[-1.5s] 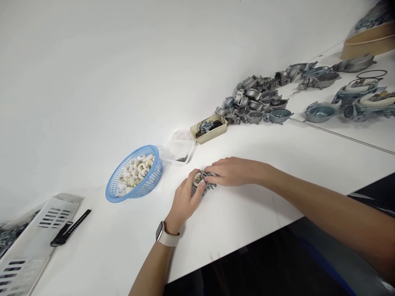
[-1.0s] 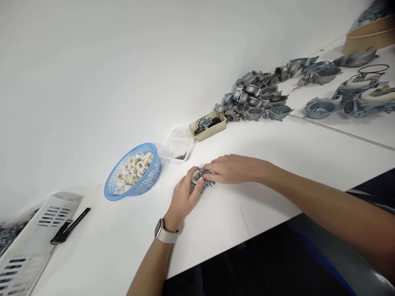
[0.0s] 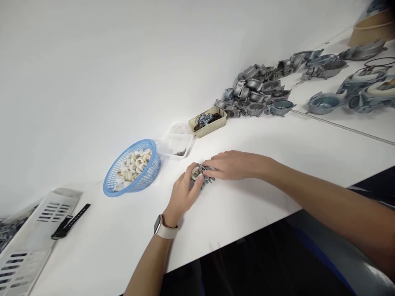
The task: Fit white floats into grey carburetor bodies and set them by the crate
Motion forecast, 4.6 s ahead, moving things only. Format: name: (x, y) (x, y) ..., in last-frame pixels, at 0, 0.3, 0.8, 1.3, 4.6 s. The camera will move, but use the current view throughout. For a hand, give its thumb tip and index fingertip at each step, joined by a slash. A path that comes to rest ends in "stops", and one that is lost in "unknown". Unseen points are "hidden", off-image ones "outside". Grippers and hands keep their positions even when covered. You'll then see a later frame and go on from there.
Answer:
left hand: (201, 176)/(199, 165) (201, 176)/(198, 165) (201, 176)/(198, 165) (201, 176)/(199, 165) (199, 179)/(195, 173)
right hand: (205, 172)/(212, 174) (206, 173)/(212, 174) (205, 173)/(213, 174) (206, 171)/(209, 172) (239, 199)/(236, 188)

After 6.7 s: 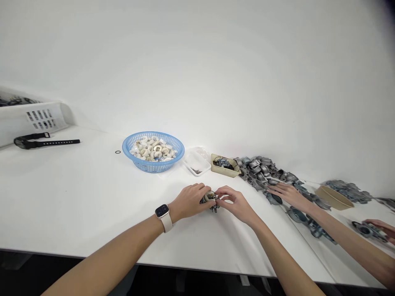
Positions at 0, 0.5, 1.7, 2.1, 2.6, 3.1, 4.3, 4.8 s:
grey carburetor body with white float: (210, 201) (209, 201) (205, 202) (206, 201) (207, 201) (238, 202) hidden (389, 256)
left hand: (215, 202)/(210, 195) (214, 203)/(210, 194) (214, 211)/(208, 194) (212, 210)/(205, 194) (209, 211)/(205, 194) stops
right hand: (217, 199)/(215, 195) (217, 200)/(215, 195) (217, 199)/(214, 193) (214, 205)/(209, 191) (211, 208)/(206, 193) (235, 211)/(227, 192) unknown

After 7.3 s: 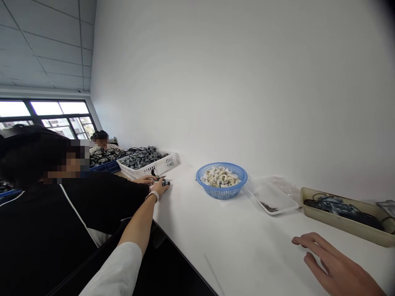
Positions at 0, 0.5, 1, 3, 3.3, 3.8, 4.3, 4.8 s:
grey carburetor body: (164, 183) (175, 187) (253, 229) (251, 224) (249, 223) (249, 224) (244, 224) (246, 223)
white plastic float: hidden hidden hidden (219, 177) (241, 185) (259, 208) (249, 209) (255, 220)
left hand: (168, 185)/(165, 183) (178, 189)/(177, 184) (257, 245)/(262, 225) (269, 243)/(262, 222) (265, 245)/(256, 222) (265, 246)/(255, 224) (262, 232)/(259, 220) (258, 230)/(258, 218)

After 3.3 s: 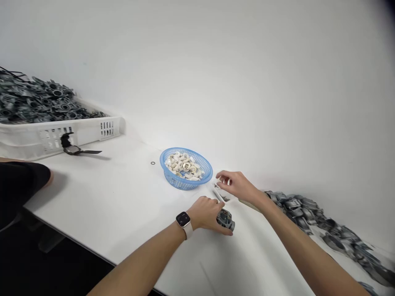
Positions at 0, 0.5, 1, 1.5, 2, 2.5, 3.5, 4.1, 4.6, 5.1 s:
white plastic float: (221, 182) (234, 204) (223, 204) (225, 213) (226, 214) stops
left hand: (233, 236)/(220, 213) (233, 237)/(219, 215) (235, 226)/(228, 213) (230, 225)/(225, 211) (231, 229)/(224, 212) (230, 225)/(224, 212) (231, 225)/(224, 213) stops
right hand: (219, 182)/(216, 180) (231, 203)/(229, 201) (223, 210)/(219, 203) (229, 197)/(227, 189) (230, 199)/(227, 197) (228, 201)/(223, 199) (237, 208)/(234, 211) (236, 211)/(232, 212) (237, 216)/(232, 215) (237, 223)/(231, 217)

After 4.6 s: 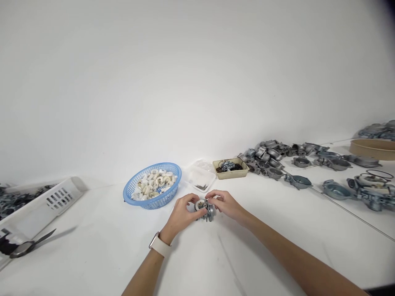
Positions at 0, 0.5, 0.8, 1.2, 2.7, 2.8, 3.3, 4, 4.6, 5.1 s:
right hand: (209, 200)/(206, 200) (211, 205)/(206, 203) (209, 209)/(206, 201) stops

